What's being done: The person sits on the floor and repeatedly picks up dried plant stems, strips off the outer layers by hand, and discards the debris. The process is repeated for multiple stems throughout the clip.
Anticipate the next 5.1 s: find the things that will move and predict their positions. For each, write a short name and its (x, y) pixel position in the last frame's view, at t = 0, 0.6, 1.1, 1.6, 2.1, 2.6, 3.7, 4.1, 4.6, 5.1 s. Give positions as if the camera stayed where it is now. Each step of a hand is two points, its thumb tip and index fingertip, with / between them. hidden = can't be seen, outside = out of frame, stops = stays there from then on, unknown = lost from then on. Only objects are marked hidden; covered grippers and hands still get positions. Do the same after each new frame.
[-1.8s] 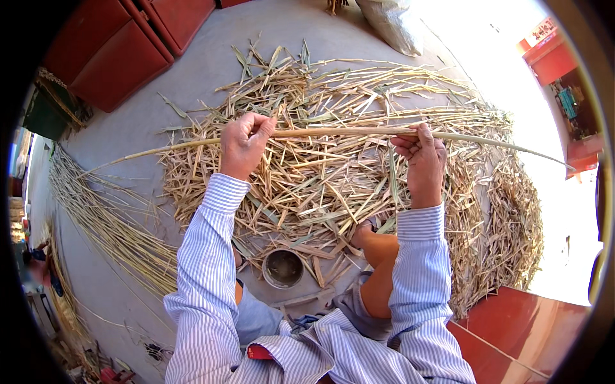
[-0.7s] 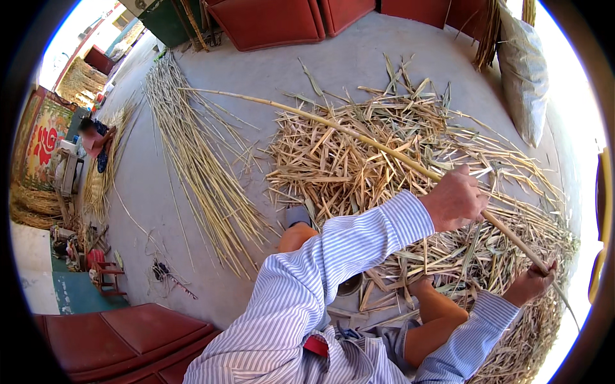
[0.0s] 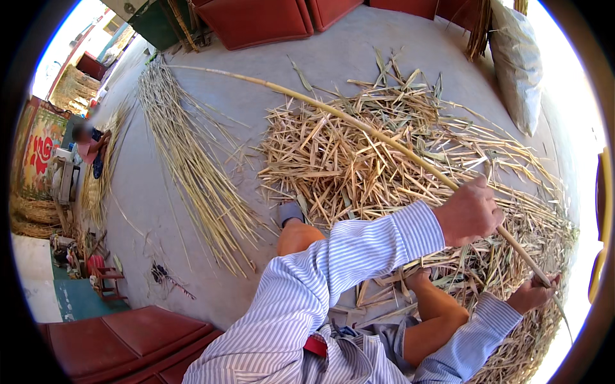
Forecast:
long dried reed stem: (423, 165) (393, 149) (376, 145) (421, 169) (438, 179) (421, 174) (420, 173) (426, 175) (426, 168) (427, 168)
short dry husk piece: hidden hidden hidden hidden (403, 146) (285, 89) hidden hidden hidden hidden
left hand: (491, 228)/(485, 220) (387, 154)/(380, 145) (368, 146)/(360, 140) (399, 172)/(395, 161) (392, 150)/(387, 145) (317, 97)/(307, 97) (384, 174)/(379, 164) (354, 119)/(352, 124) (387, 161)/(381, 156) (387, 165)/(382, 153)
right hand: (540, 273)/(554, 271) (505, 201)/(500, 195) (490, 188)/(484, 185) (467, 175)/(457, 173) (469, 176)/(457, 175) (489, 185)/(479, 187) (495, 188)/(484, 189) (505, 193)/(498, 190) (504, 196)/(499, 186) (502, 195)/(499, 184)

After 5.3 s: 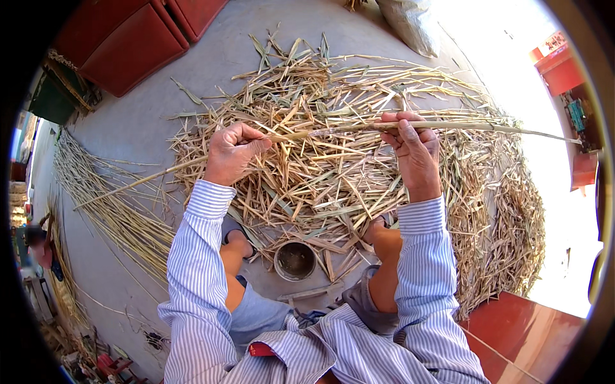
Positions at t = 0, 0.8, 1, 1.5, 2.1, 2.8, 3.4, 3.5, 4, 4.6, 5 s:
long dried reed stem: (319, 132) (330, 123) (323, 131) (335, 130) (330, 130) (316, 130) (318, 122) (312, 125) (321, 131) (308, 132) (304, 133)
long dry husk strip: hidden hidden hidden hidden (331, 134) (239, 71) hidden hidden hidden hidden hidden
left hand: (266, 136)/(262, 133) (274, 141)/(265, 130) (316, 141)/(309, 130) (330, 136)/(324, 125) (288, 139)/(287, 130) (220, 100)/(207, 98) (219, 134)/(212, 132) (245, 134)/(239, 124) (317, 141)/(306, 130) (247, 108)/(229, 99) (288, 141)/(283, 136)
right hand: (407, 121)/(398, 113) (402, 116)/(392, 116) (365, 124)/(354, 123) (379, 127)/(373, 122) (397, 125)/(390, 119) (409, 121)/(402, 119) (434, 119)/(425, 120) (415, 119)/(406, 120) (391, 116)/(379, 121) (397, 115)/(387, 123) (400, 114)/(390, 124)

